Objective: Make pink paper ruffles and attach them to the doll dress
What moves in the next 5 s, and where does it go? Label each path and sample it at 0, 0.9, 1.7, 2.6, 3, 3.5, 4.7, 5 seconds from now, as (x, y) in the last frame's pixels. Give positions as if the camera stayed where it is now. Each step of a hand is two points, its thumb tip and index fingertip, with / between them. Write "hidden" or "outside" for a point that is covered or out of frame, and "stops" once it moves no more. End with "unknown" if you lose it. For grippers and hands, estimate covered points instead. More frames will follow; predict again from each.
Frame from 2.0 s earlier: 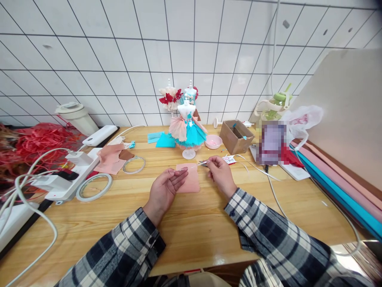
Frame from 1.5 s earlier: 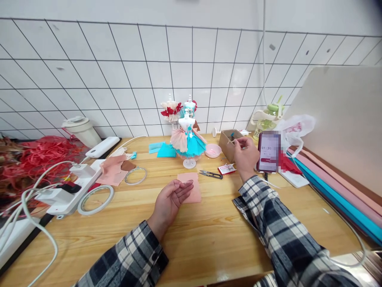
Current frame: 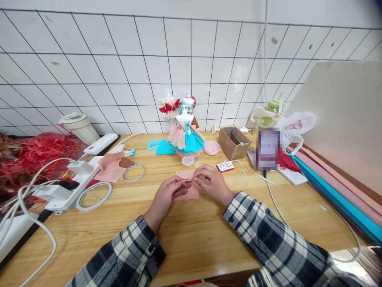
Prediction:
pink paper sheet: (188, 187) (188, 187) (188, 187) (188, 187) (188, 187) (185, 184) (181, 191) (183, 193)
left hand: (183, 183)/(184, 185) (186, 184)/(188, 192) (187, 184)/(190, 181) (192, 190)/(196, 192) (192, 192)/(194, 191) (188, 203)/(186, 185) (178, 187)/(180, 188) (180, 193)/(177, 189)
right hand: (194, 179)/(192, 180) (197, 177)/(197, 185) (213, 168)/(211, 168) (214, 173)/(213, 174) (214, 174)/(211, 166) (190, 198)/(186, 185) (189, 202)/(184, 197) (191, 194)/(191, 189)

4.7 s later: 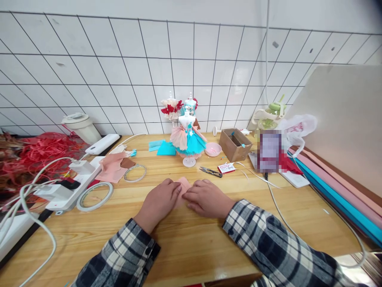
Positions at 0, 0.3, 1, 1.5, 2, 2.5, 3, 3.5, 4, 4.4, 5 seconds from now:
pink paper sheet: (183, 191) (185, 194) (188, 184) (187, 183) (189, 184) (188, 185) (189, 186) (189, 188) (190, 191) (191, 192) (192, 194)
left hand: (179, 188)/(181, 189) (181, 194)/(178, 190) (189, 200)/(189, 203) (189, 198)/(187, 201) (189, 198)/(187, 202) (190, 197)/(188, 201) (190, 196)/(188, 200) (189, 196)/(188, 200) (189, 196)/(186, 201) (189, 196)/(187, 200) (190, 195)/(188, 198)
right hand: (190, 203)/(185, 198) (193, 195)/(192, 191) (196, 199)/(193, 195) (196, 195)/(195, 197) (197, 195)/(196, 196) stops

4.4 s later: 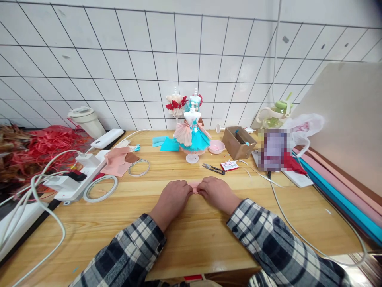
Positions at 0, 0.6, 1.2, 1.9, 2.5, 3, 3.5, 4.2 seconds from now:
right hand: (200, 190)/(200, 192) (200, 189)/(200, 190) (200, 190)/(196, 181) (201, 189)/(200, 192) (200, 189)/(200, 191) (200, 188)/(199, 189) (201, 187)/(200, 188) (203, 187)/(202, 189)

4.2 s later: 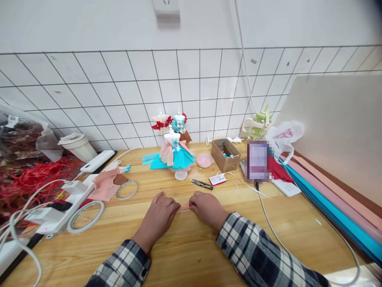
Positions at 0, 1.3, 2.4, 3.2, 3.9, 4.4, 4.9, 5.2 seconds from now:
pink paper sheet: (184, 208) (184, 196) hidden (178, 187) (180, 190) stops
black thread snips: (202, 184) (202, 184) (198, 185) (189, 180) stops
left hand: (177, 207)/(181, 208) (182, 196)/(184, 197) (193, 194)/(196, 196) (175, 187)/(176, 188) (178, 192)/(180, 193) (178, 193)/(180, 193) (178, 193)/(180, 194) (176, 191)/(179, 190)
right hand: (191, 206)/(191, 208) (186, 197)/(188, 199) (200, 185)/(202, 187) (179, 189)/(180, 190) (178, 193)/(179, 195) (179, 192)/(180, 195) (179, 193)/(181, 195) (178, 195)/(179, 193)

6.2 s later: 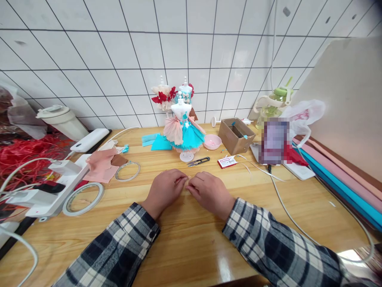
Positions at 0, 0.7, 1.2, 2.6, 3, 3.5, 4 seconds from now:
pink paper sheet: (187, 183) (188, 177) (190, 174) (189, 178) stops
right hand: (188, 185)/(191, 187) (188, 178)/(189, 182) (191, 175)/(192, 178) (189, 177)/(190, 182) stops

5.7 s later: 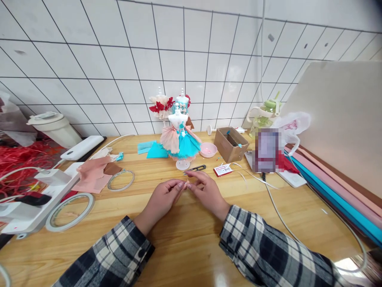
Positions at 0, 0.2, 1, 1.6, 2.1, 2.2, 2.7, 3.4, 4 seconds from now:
pink paper sheet: (187, 184) (180, 196) (182, 192) (181, 194) (184, 195) (184, 197) (185, 199) (190, 193) (188, 194)
right hand: (187, 185)/(186, 177) (186, 185)/(186, 184) (183, 192)/(182, 186) (191, 182)/(187, 186) (192, 179)/(189, 173) (189, 182)/(186, 181) (187, 186)/(187, 184) (191, 181)/(191, 181) (191, 183)/(188, 178)

